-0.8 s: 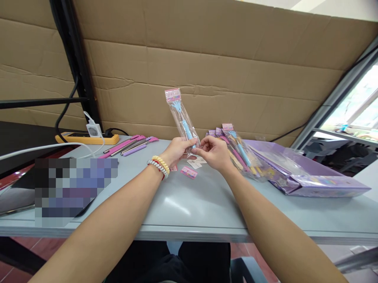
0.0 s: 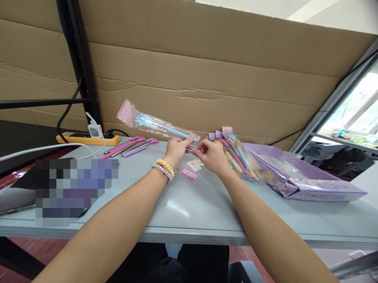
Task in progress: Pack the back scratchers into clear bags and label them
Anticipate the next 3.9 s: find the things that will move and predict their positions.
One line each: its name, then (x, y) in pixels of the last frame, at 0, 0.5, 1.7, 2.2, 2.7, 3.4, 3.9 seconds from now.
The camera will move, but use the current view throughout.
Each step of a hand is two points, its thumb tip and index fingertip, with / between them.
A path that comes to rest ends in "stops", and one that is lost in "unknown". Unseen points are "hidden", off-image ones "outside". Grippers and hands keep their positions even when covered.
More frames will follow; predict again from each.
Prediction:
blue back scratcher: (162, 127) (159, 130) (162, 133) (169, 129) (178, 128) (181, 132) (182, 131)
clear bag with pink header: (158, 126) (156, 130) (160, 133) (166, 127) (177, 125) (182, 131) (184, 133)
left hand: (196, 135)/(193, 141) (194, 135)/(190, 140) (191, 134)/(189, 138) (193, 141)/(192, 143) (198, 150)/(196, 151) (193, 141)/(191, 144) (191, 141)/(188, 145)
right hand: (192, 151)/(200, 152) (196, 148)/(198, 150) (202, 143)/(205, 145) (194, 148)/(199, 148) (188, 155)/(191, 165) (185, 160)/(193, 166) (187, 155)/(193, 160)

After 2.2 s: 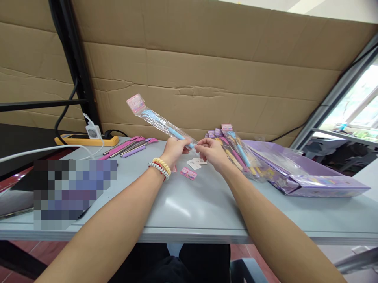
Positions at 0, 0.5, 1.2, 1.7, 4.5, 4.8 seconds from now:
blue back scratcher: (167, 128) (176, 126) (180, 131) (181, 130) (214, 147) (212, 151)
clear bag with pink header: (164, 126) (175, 124) (180, 130) (182, 132) (214, 148) (212, 152)
left hand: (192, 140)/(191, 141) (196, 149)/(195, 150) (192, 140)/(190, 143) (189, 140)/(187, 143) (222, 164)/(218, 155) (209, 153)/(201, 150)
right hand: (193, 147)/(198, 146) (186, 154)/(190, 164) (184, 160)/(192, 165) (186, 154)/(192, 159) unknown

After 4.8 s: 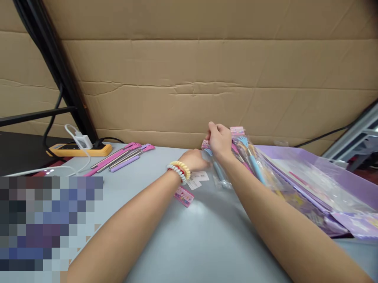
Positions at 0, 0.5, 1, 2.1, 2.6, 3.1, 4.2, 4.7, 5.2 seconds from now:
left hand: (212, 168)/(201, 165) (172, 161)/(170, 161) (172, 162)/(170, 160) (152, 161)/(148, 154) unknown
right hand: (207, 124)/(205, 135) (184, 146)/(191, 157) (181, 174)/(186, 172) (187, 182)/(197, 178) (187, 180)/(196, 178) (187, 182)/(195, 181) (184, 151)/(180, 162) (181, 155)/(178, 167) (180, 156)/(177, 168)

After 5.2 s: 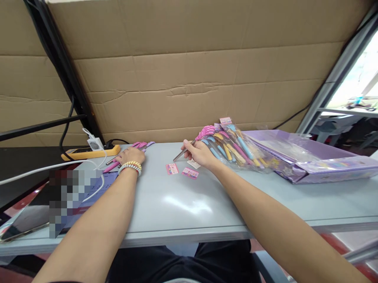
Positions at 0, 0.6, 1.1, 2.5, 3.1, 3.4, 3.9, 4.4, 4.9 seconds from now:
pink scratcher claw with metal shaft: (194, 143) (193, 143) (194, 142) (211, 132) (191, 152) (189, 152) (187, 153) (187, 153) (191, 140)
pink scratcher handle: hidden hidden hidden (168, 147) (167, 143) (166, 145) (163, 147) (162, 146) (160, 144)
pink label with white back: (194, 164) (194, 164) (194, 164) (194, 164) (194, 164) (194, 164) (190, 161) (190, 161) (184, 151)
pink label with white back: (200, 159) (200, 159) (200, 159) (200, 159) hidden hidden hidden hidden (188, 148)
left hand: (141, 151)/(132, 149) (142, 150)/(135, 150) (138, 150)/(136, 149) (173, 140)/(170, 139) (167, 144)/(165, 146) (165, 145)/(164, 147) (165, 147)/(165, 148) (159, 146)/(160, 148) (158, 145)/(159, 147)
right hand: (183, 140)/(182, 152) (182, 142)/(182, 153) (183, 140)/(183, 152) (204, 126)/(205, 139) (193, 167)/(197, 163) (195, 165)/(194, 156) (197, 164)/(193, 157) (197, 164)/(193, 158) (189, 146)/(190, 147)

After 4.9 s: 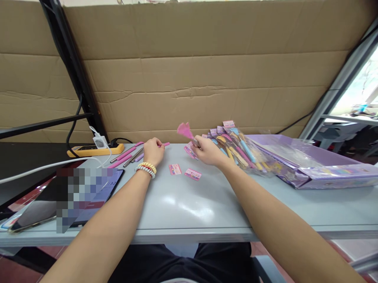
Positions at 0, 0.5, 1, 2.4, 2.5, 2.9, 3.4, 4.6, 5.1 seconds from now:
pink scratcher claw with metal shaft: (194, 141) (198, 150) (196, 154) (228, 132) (225, 134) (219, 136) (215, 138) (204, 141) (198, 148)
pink scratcher handle: (164, 145) (165, 145) (171, 146) (178, 146) (178, 149) (177, 148) hidden (173, 151) (166, 152)
pink label with white back: (189, 152) (192, 169) (193, 170) (196, 166) stops
pink label with white back: (192, 149) (187, 166) (187, 165) (189, 160) stops
left hand: (161, 146)/(162, 147) (162, 146)/(162, 147) (168, 147)/(167, 147) (173, 145)/(176, 150) (172, 144)/(174, 152) (176, 142)/(170, 156) unknown
right hand: (192, 147)/(193, 149) (193, 160)/(199, 158) (193, 172)/(197, 162) (224, 119)/(217, 136) (226, 119)/(217, 134) (213, 131)/(210, 136) (209, 136)/(206, 138) (197, 134)/(193, 142) (202, 141)/(208, 148)

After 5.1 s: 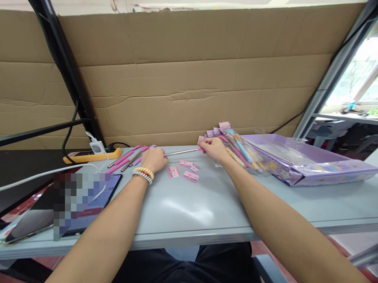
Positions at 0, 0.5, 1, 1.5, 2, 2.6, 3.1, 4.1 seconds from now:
pink scratcher claw with metal shaft: (195, 150) (199, 149) (197, 150) (201, 150) (195, 153) (186, 157) (185, 155) (184, 160)
left hand: (164, 157)/(164, 161) (184, 161)/(182, 166) (178, 158)/(179, 158) (165, 155)/(162, 159) (161, 158)/(162, 159) (164, 158)/(159, 160) (160, 145)/(156, 154) (162, 152)/(159, 158)
right hand: (199, 143)/(204, 150) (205, 135)/(208, 140) (201, 138)/(208, 147) (211, 144)/(213, 150) (195, 146)/(200, 156) (186, 159)/(187, 159) (183, 157)/(188, 164) (181, 160)/(183, 165)

